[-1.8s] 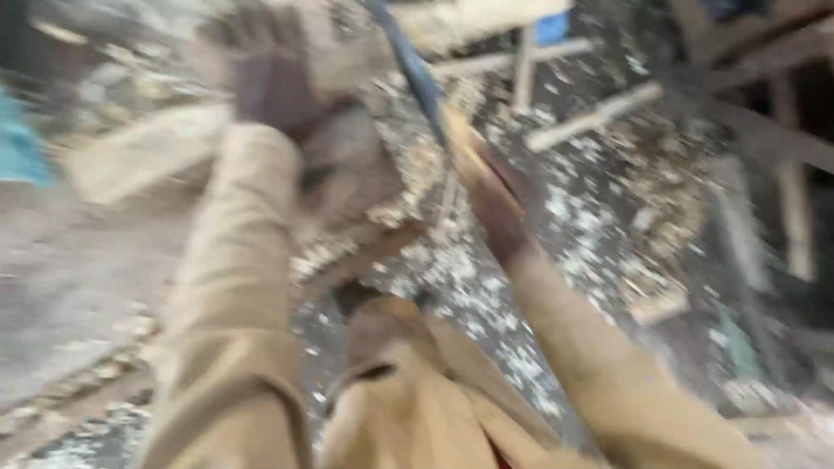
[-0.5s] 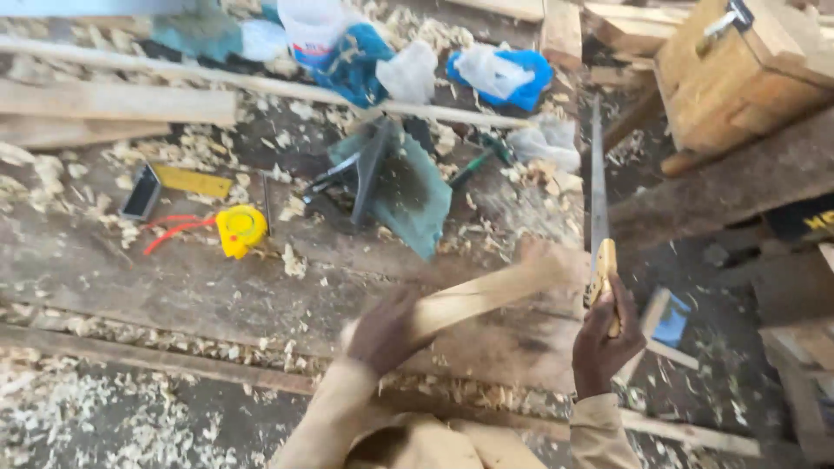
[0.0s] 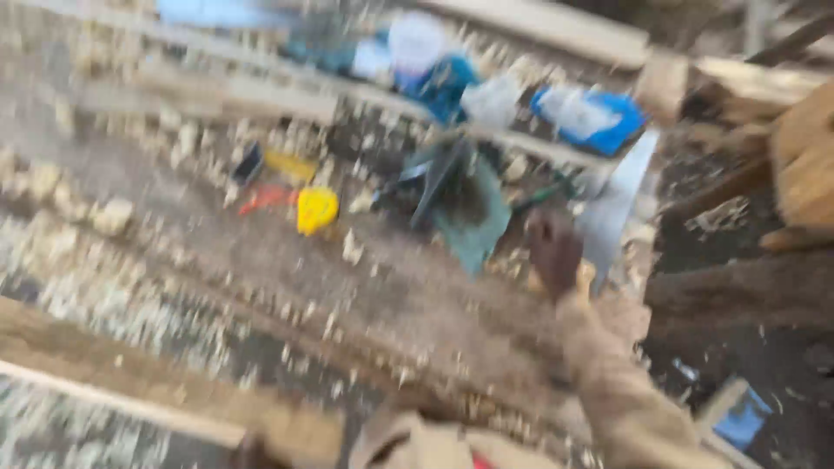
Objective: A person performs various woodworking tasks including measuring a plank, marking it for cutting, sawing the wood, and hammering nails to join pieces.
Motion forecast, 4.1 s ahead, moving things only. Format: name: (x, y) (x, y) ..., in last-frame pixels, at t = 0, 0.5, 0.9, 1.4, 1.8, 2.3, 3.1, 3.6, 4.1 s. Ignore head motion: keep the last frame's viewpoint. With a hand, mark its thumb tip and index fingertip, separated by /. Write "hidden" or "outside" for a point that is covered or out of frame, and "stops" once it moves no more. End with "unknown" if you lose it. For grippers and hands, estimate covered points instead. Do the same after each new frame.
hand saw with wooden handle: (610, 221) (566, 228) (566, 228) (566, 228) (566, 228) (566, 228) (566, 228) (588, 212) (591, 201)
brownish wooden plank: (156, 391) (209, 353) (280, 255) (335, 263) (355, 278) hidden hidden hidden hidden
pale wooden plank: (235, 94) (235, 94) (235, 94) (233, 89) (286, 181) (345, 251) (347, 255) (344, 252) (372, 265)
green claw hammer: (537, 198) (553, 212) (428, 280) (436, 290) (464, 303) (474, 308) (488, 306) (501, 289) (501, 289)
left hand: (300, 381)/(289, 358) (288, 334)/(289, 317) (322, 262)/(330, 279) (280, 116)/(288, 84) (337, 209)/(355, 175) (379, 290)/(406, 250) (435, 320)/(438, 279) (440, 321)/(445, 274) (445, 321)/(445, 278)
right hand: (530, 217)/(538, 227) (533, 200)/(539, 196) (411, 270)/(413, 260) (406, 285)/(436, 267) (430, 318)/(445, 305) (443, 311)/(457, 298) (472, 296)/(471, 304) (544, 252)/(560, 245) (576, 224)/(594, 230)

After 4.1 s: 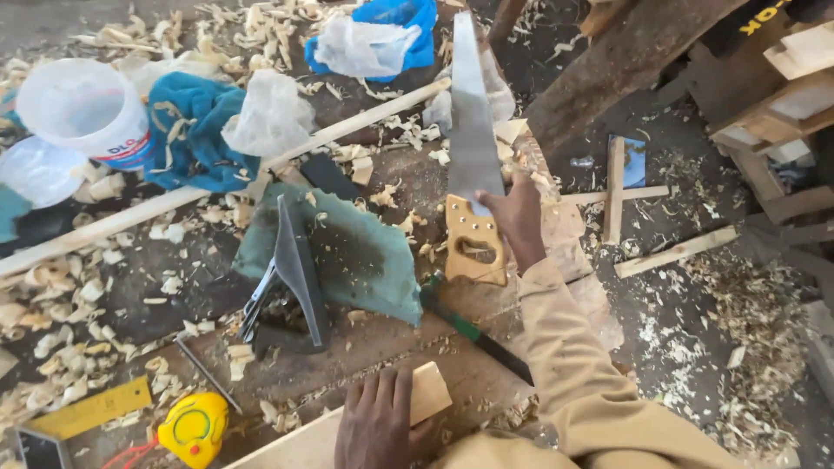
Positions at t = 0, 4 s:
white plastic bag: (270, 115) (188, 80)
right hand: (475, 194)/(493, 182) (194, 79)/(210, 87)

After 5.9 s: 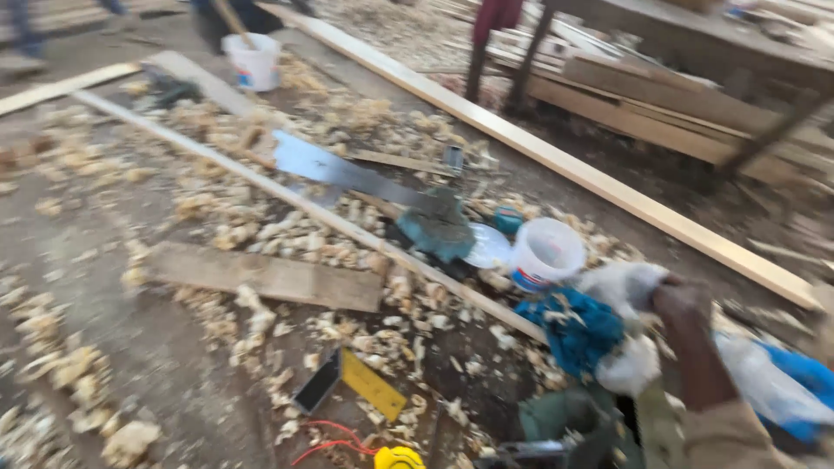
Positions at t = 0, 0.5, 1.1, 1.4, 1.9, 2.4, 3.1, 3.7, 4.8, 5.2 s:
white plastic bag: (620, 287) (612, 325) (612, 325) (612, 325) hidden hidden hidden hidden hidden hidden
right hand: (649, 298)/(642, 285) (808, 463)/(809, 467) outside outside outside outside outside outside outside outside

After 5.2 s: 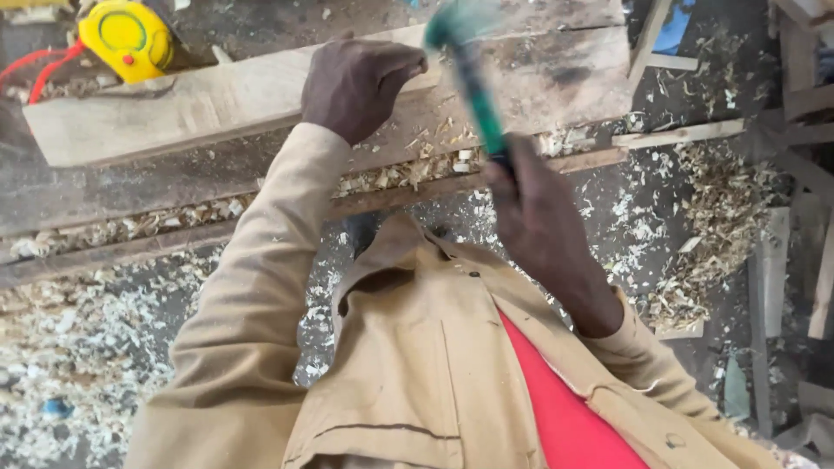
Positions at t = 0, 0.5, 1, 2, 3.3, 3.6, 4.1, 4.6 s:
pale wooden plank: (235, 98) (247, 82) (243, 81) (242, 90) (228, 77) (237, 94) (217, 79) (239, 96)
green claw hammer: (480, 102) (635, 135) (707, 172) (567, 124) (460, 103) (533, 131) (438, 110) (503, 82)
left hand: (421, 55)/(417, 73) (424, 85)/(397, 19) (428, 96)/(390, 32) (422, 99)/(381, 34) (410, 97)/(376, 25) stops
right hand: (499, 163)/(498, 158) (552, 188)/(534, 198) (578, 206)/(555, 211) (525, 171)/(520, 183) (504, 144)/(500, 163) (545, 163)/(511, 163) (496, 152)/(496, 165) (517, 137)/(509, 152)

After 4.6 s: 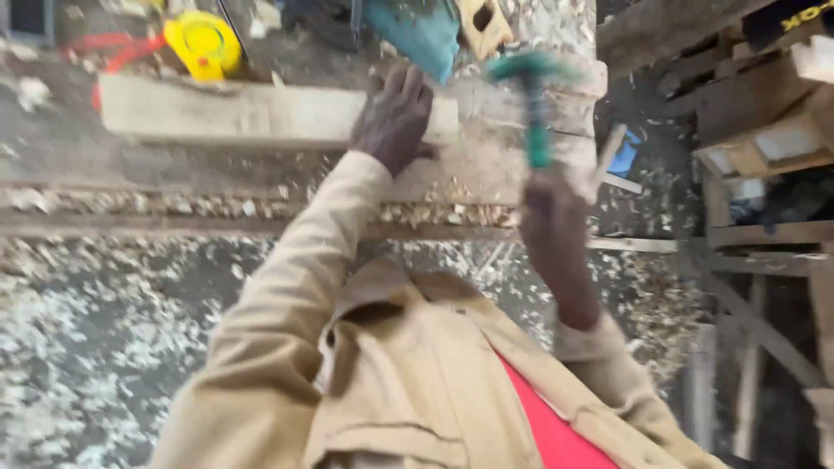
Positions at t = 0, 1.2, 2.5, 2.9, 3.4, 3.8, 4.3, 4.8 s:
brownish wooden plank: (250, 134) (250, 134) (353, 137) (338, 129) (327, 129) (320, 128) (300, 124) (288, 138)
pale wooden plank: (279, 113) (253, 103) (364, 109) (362, 103) (357, 103) (345, 107) (346, 104) (340, 114)
green claw hammer: (536, 128) (470, 156) (358, 88) (352, 89) stops
small metal nail: hidden hidden hidden (183, 86) (146, 89) (159, 44) (207, 88) (224, 90)
left hand: (427, 149)/(417, 87) (403, 137)/(410, 96) (215, 96)/(226, 94) (192, 89)/(212, 104) (153, 97)/(169, 91) (135, 42)/(171, 53) (195, 81)/(219, 95) (215, 90)/(224, 101)
right hand: (529, 179)/(515, 195) (484, 200)/(489, 210) (347, 119)/(370, 108) (341, 126)/(354, 101) (332, 127)/(351, 106) (338, 126)/(349, 98) (340, 128)/(350, 98) (331, 124)/(341, 101)

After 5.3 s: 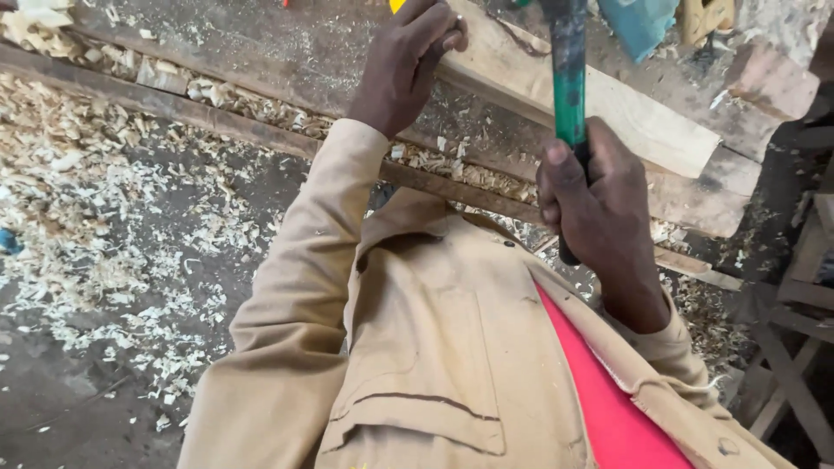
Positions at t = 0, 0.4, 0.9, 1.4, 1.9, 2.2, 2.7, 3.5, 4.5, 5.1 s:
brownish wooden plank: (541, 117) (541, 117) (541, 117) (541, 117) (541, 117) hidden hidden (557, 145) (524, 142) (492, 153)
pale wooden plank: (573, 94) (576, 92) (564, 81) (578, 100) (576, 86) (573, 84) (580, 92) (577, 97) (567, 93) (552, 94)
green claw hammer: (569, 104) (530, 93) (607, 87) (575, 32) (565, 16) (561, 45) (582, 35) (513, 109) (577, 83) (527, 85)
small metal nail: (459, 35) (463, 34) (462, 30) (473, 32) (483, 35) (483, 42) (483, 52) hidden (455, 43) (455, 43)
left hand: (454, 28)/(452, 50) (451, 30)/(459, 45) (456, 25)/(451, 46) (457, 40)/(471, 16) (482, 36)/(483, 41) (478, 44)/(467, 54) (478, 52)/(482, 33) outside/(461, 14) outside/(440, 18) outside/(451, 13)
right hand: (548, 142)/(547, 165) (530, 145)/(529, 169) (545, 149)/(538, 158) (559, 43)/(555, 82) (551, 39)/(548, 74) (558, 113)/(543, 135) (562, 84)/(571, 112) (538, 163)/(527, 193) (587, 92)/(566, 149) (555, 146)/(554, 159)

